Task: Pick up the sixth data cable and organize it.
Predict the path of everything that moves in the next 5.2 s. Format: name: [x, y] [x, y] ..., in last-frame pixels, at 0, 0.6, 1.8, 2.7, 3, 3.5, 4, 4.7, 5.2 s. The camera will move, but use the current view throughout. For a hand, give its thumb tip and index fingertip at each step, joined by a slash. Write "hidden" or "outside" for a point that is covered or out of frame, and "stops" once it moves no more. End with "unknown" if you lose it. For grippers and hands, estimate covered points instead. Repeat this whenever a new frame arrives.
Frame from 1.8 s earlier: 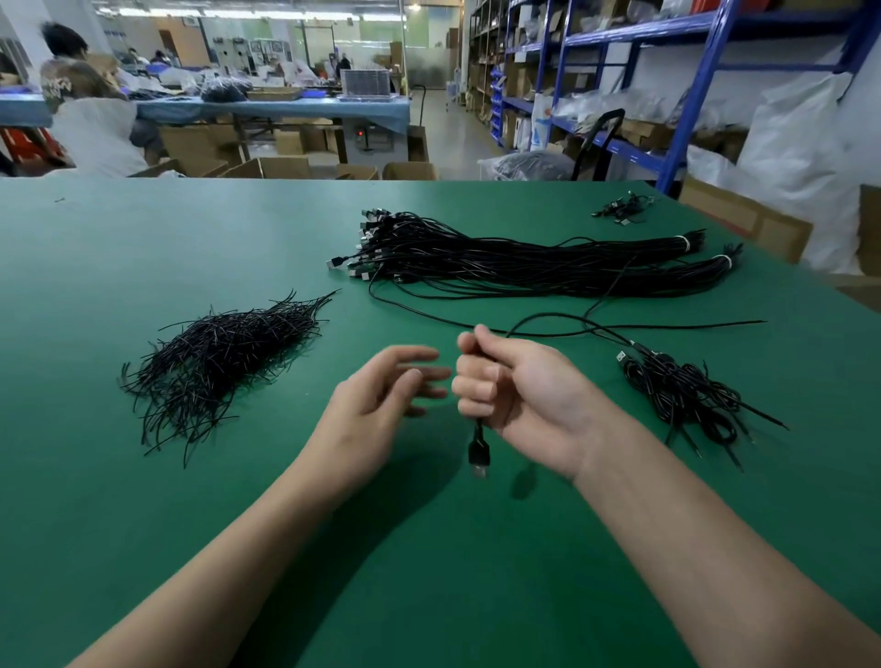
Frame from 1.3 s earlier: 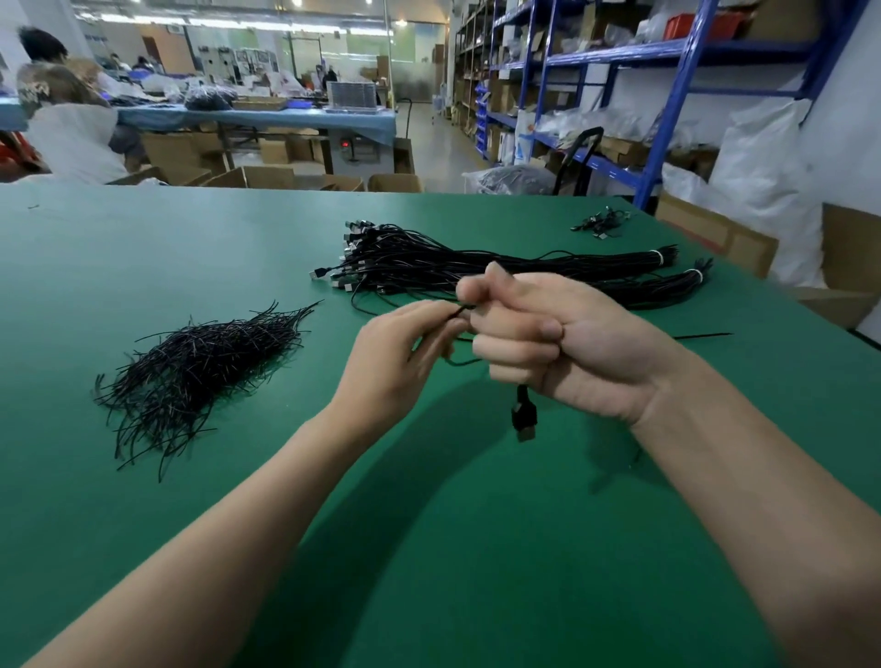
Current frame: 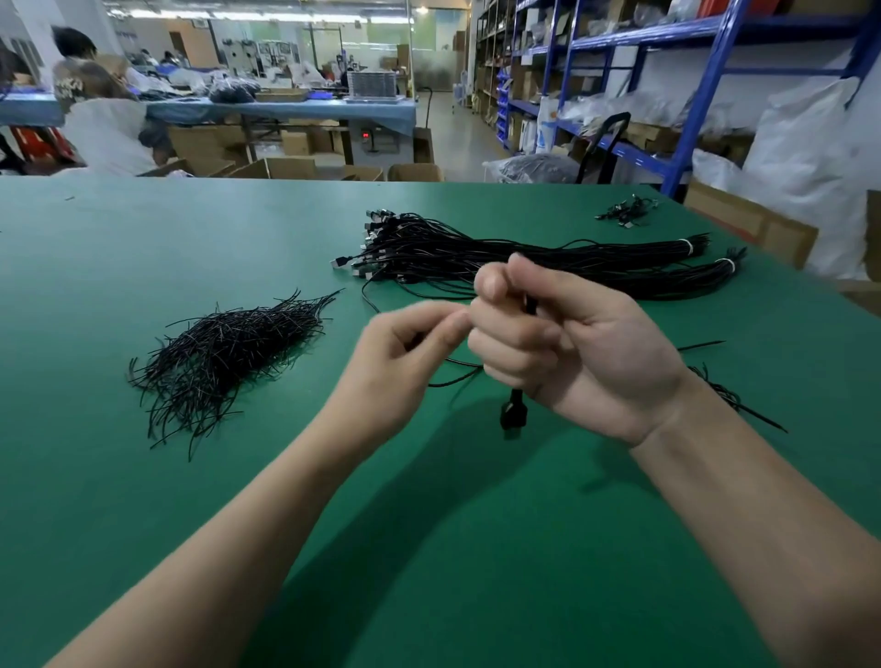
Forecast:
black USB data cable: [502, 344] [471, 359] [484, 384] [507, 462] [503, 450] [500, 439] [465, 421] [472, 432] [469, 431]
left hand: [466, 316]/[487, 326] [480, 369]/[465, 378] [494, 376]/[481, 401] [508, 447]/[478, 444] [496, 434]/[462, 440] [472, 421]/[449, 432] [446, 400]/[420, 408] [462, 420]/[457, 459] [456, 404]/[434, 458]
right hand: [506, 263]/[489, 299] [464, 332]/[471, 397] [469, 323]/[469, 413] [492, 493]/[473, 515] [484, 476]/[482, 495] [472, 469]/[475, 471] [476, 421]/[481, 420] stops

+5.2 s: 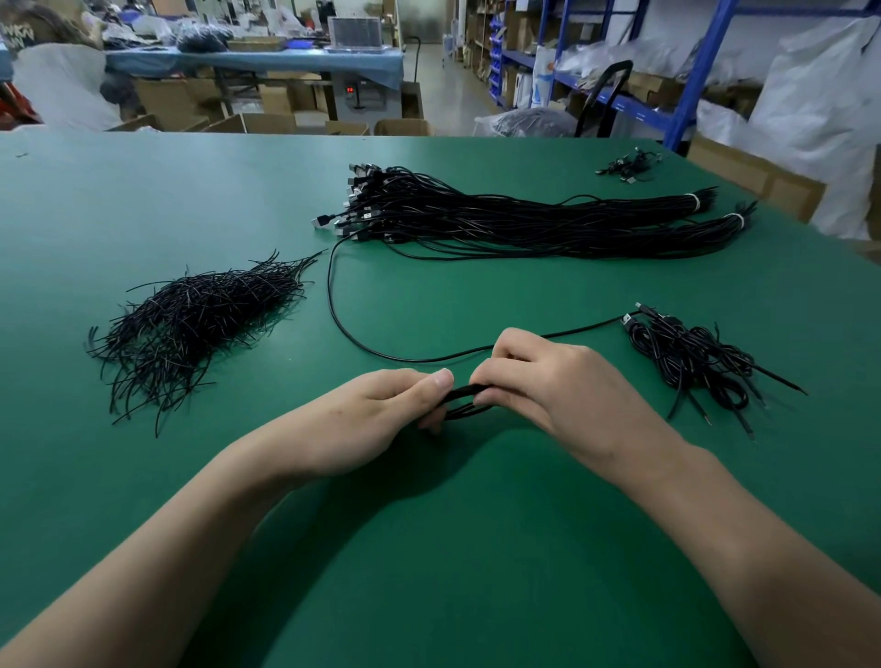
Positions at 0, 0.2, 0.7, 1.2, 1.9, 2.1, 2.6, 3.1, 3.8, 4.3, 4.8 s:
black USB data cable: [464, 399] [467, 401] [459, 350] [487, 354] [507, 347] [469, 380] [448, 386] [474, 400] [457, 398] [492, 391] [482, 386]
left hand: [450, 371]/[426, 430] [455, 379]/[440, 431] [448, 335]/[442, 396] [470, 352]/[487, 409] [427, 332]/[436, 324] [471, 351]/[484, 362] [463, 350]/[468, 372] [463, 361]/[497, 369] [445, 356]/[459, 381] [251, 344]/[262, 336] [194, 366]/[203, 365]
right hand: [471, 389]/[478, 384] [475, 386]/[485, 383] [499, 325]/[518, 321] [487, 335]/[451, 353] [507, 326]/[479, 351] [455, 363]/[452, 403] [446, 376]/[439, 407] [460, 387]/[473, 429] [444, 384]/[446, 421] [470, 361]/[464, 390] [468, 364]/[457, 395]

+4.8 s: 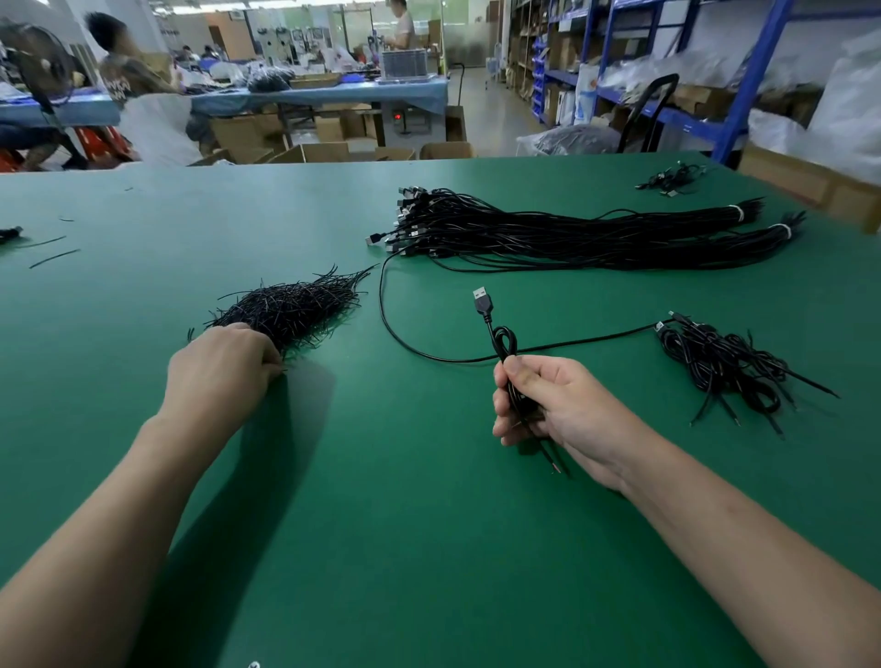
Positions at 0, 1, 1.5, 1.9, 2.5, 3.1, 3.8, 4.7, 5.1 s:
black USB data cable: [515, 380] [512, 378] [507, 369] [502, 371] [512, 367] [508, 367] [500, 373] [502, 369] [502, 365]
left hand: [271, 361]/[278, 361] [484, 368]/[493, 353] [479, 373]/[475, 351] [476, 365]/[479, 342] [478, 371]/[470, 317] [480, 373]/[480, 329] [486, 372]/[495, 341] [486, 367]/[483, 355] [489, 364]/[504, 350]

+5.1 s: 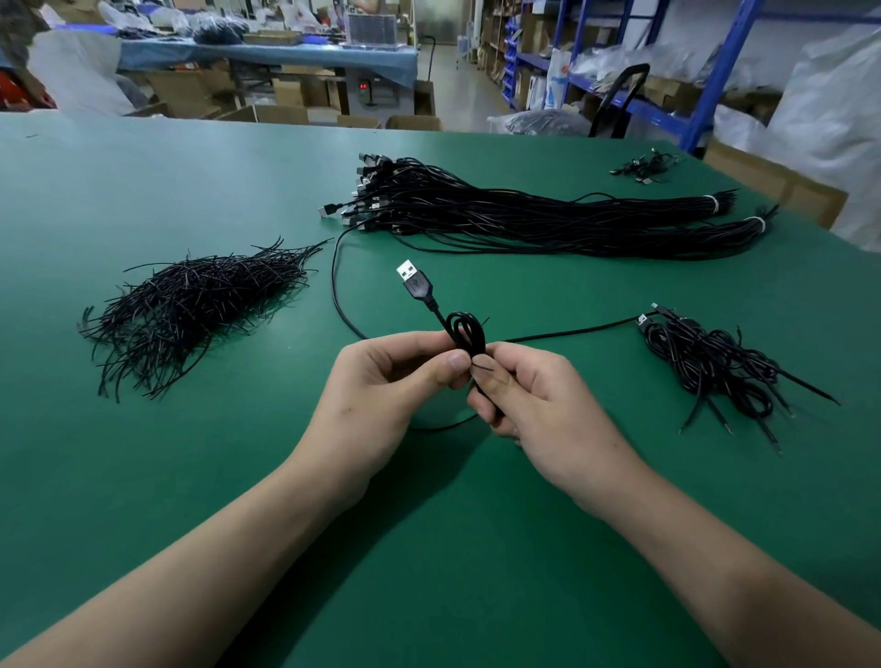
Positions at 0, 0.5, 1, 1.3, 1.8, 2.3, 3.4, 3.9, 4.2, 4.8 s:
black USB data cable: [478, 361] [479, 356] [475, 384] [467, 376] [461, 367] [462, 360] [457, 362] [463, 362] [469, 374] [463, 366]
black twist tie: [478, 362] [485, 345] [489, 380] [482, 368] [484, 366] [484, 358] [481, 354] [485, 357] [487, 373] [489, 362]
left hand: [462, 361]/[479, 343] [466, 358]/[463, 313] [475, 379]/[486, 352] [465, 369]/[476, 350] [469, 367]/[468, 325] [464, 354]/[468, 305] [472, 350]/[475, 288] [467, 358]/[479, 310] [467, 371]/[487, 326] [457, 363]/[479, 318]
right hand: [470, 357]/[450, 386] [474, 354]/[451, 379] [461, 385]/[466, 411] [468, 390]/[445, 402] [459, 366]/[457, 409] [461, 372]/[441, 396] [484, 357]/[485, 364] [497, 356]/[476, 362] [485, 354]/[484, 388] [499, 363]/[481, 386]

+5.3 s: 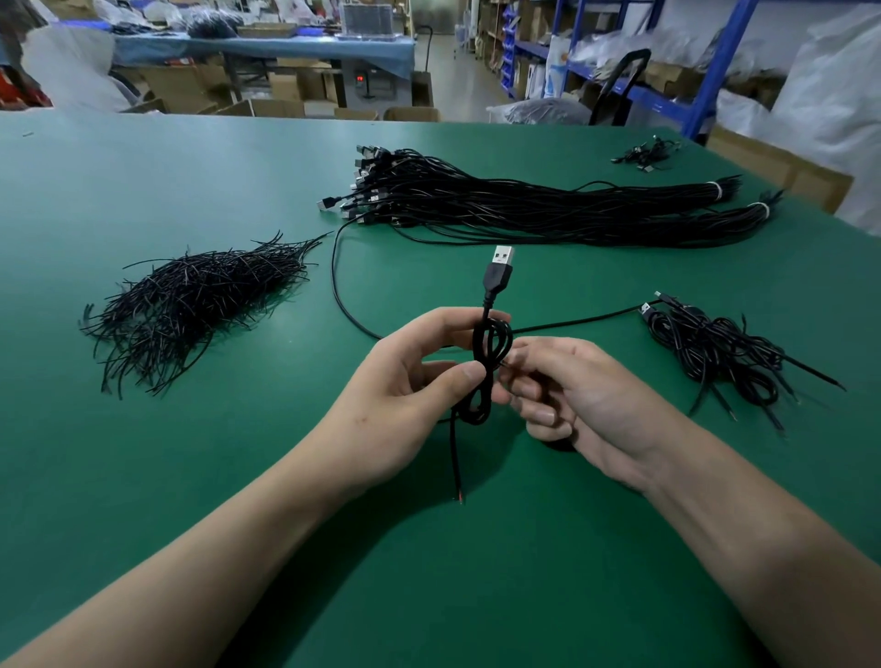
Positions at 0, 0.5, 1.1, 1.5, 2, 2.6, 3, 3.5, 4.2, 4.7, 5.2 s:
black USB data cable: [483, 369] [467, 369] [470, 375] [467, 381] [470, 375] [476, 367] [469, 374] [470, 359] [478, 345] [470, 377] [461, 368]
black twist tie: [507, 357] [492, 369] [491, 371] [486, 376] [481, 373] [488, 363] [483, 368] [485, 362] [487, 352] hidden hidden
left hand: [476, 367]/[500, 328] [460, 367]/[488, 330] [464, 370]/[488, 328] [467, 377]/[491, 332] [473, 371]/[477, 337] [448, 365]/[477, 329] [466, 378]/[473, 353] [472, 360]/[450, 370] [444, 371]/[484, 328] [468, 366]/[466, 347] [478, 343]/[454, 375]
right hand: [499, 357]/[509, 384] [495, 375]/[476, 375] [487, 381]/[483, 396] [475, 386]/[482, 390] [479, 376]/[477, 391] [487, 364]/[497, 376] [478, 377]/[492, 384] [471, 374]/[480, 383] [487, 353]/[490, 370] [483, 367]/[486, 386] [481, 372]/[494, 383]

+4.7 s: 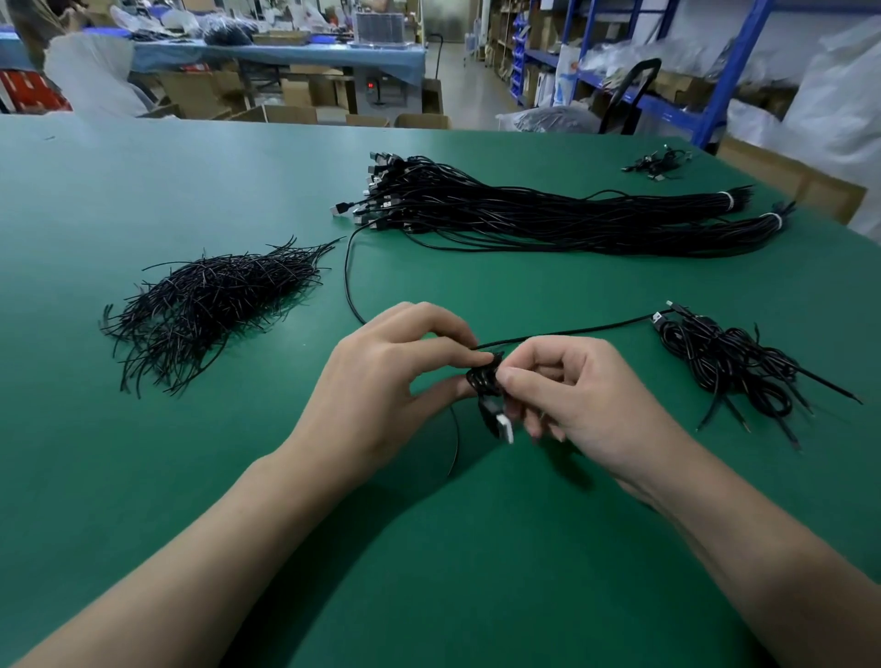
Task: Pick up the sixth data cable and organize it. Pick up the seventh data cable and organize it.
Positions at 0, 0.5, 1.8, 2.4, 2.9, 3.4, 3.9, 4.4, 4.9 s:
black USB data cable: [487, 383] [480, 374] [495, 351] [484, 375] [484, 372] [493, 330] [756, 343] [767, 347] hidden
black USB data cable: [496, 343] [496, 343] [496, 343] [496, 343] [496, 343] [496, 343] [496, 343] [466, 325] [478, 362]
left hand: [483, 372]/[481, 353] [493, 349]/[469, 380] [475, 355]/[504, 329] [491, 372]/[471, 392] [494, 357]/[474, 393] [467, 324]/[483, 327] [450, 364]/[465, 339] [441, 324]/[466, 321] [472, 384]/[492, 361]
right hand: [497, 373]/[500, 391] [496, 377]/[509, 389] [505, 353]/[511, 374] [502, 382]/[510, 395] [497, 375]/[509, 389] [487, 353]/[491, 372] [758, 326]/[808, 345] [544, 327]/[544, 375] [569, 216]/[541, 223]

